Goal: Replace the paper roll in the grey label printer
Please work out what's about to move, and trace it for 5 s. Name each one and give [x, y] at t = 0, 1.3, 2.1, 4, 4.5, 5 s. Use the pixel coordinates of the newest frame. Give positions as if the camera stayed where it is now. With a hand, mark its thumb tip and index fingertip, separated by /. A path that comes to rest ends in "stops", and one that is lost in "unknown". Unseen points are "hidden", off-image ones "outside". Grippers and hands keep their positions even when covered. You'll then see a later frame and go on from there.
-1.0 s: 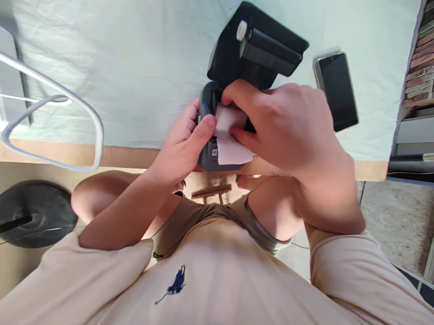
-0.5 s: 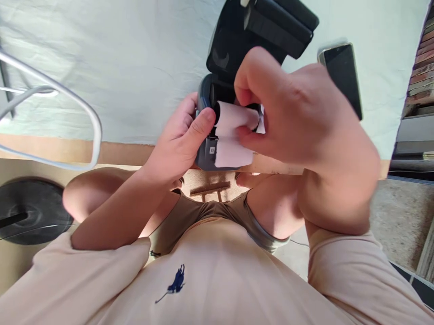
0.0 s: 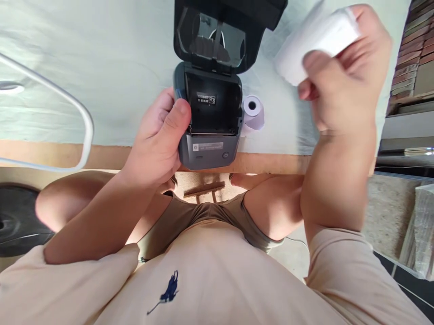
grey label printer: hidden [204, 112] [201, 112] [212, 116] [205, 101] [209, 110]
thin paper roll with wide black core: [325, 41] hidden [290, 73] stops
white paper roll with narrow core: [253, 112] [272, 85] [209, 111] hidden hidden hidden
right hand: [312, 61]/[313, 33] [267, 108]/[235, 56] [219, 124]/[211, 122] [219, 129]/[214, 65] [232, 136]/[233, 5] [200, 99]/[195, 57]

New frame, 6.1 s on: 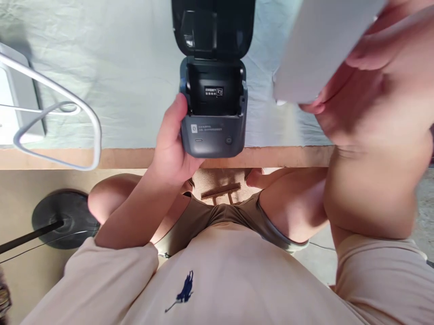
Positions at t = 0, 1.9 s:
white paper roll with narrow core: [329, 47] [264, 105]
left hand: [179, 85]/[215, 88] [201, 92]/[231, 90]
right hand: [314, 64]/[298, 17] [251, 101]/[227, 48]

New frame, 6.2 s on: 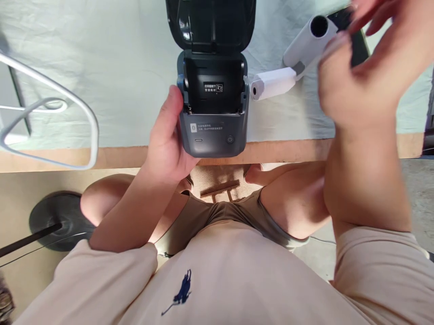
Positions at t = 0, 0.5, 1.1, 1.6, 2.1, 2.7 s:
grey label printer: [214, 101] [212, 100] [213, 101] [219, 110] stops
white paper roll with narrow core: [273, 84] [281, 67] [268, 80] [234, 89] [246, 103] [233, 96]
left hand: [173, 78]/[218, 72] [169, 77]/[215, 77] [179, 82]/[218, 80] [198, 93]/[221, 97] [203, 97]/[224, 98] [197, 89]/[221, 91]
right hand: [314, 62]/[316, 10] [268, 90]/[269, 59] [251, 99]/[260, 78] [226, 84]/[227, 89] [248, 106]/[235, 98] [238, 92]/[236, 92]

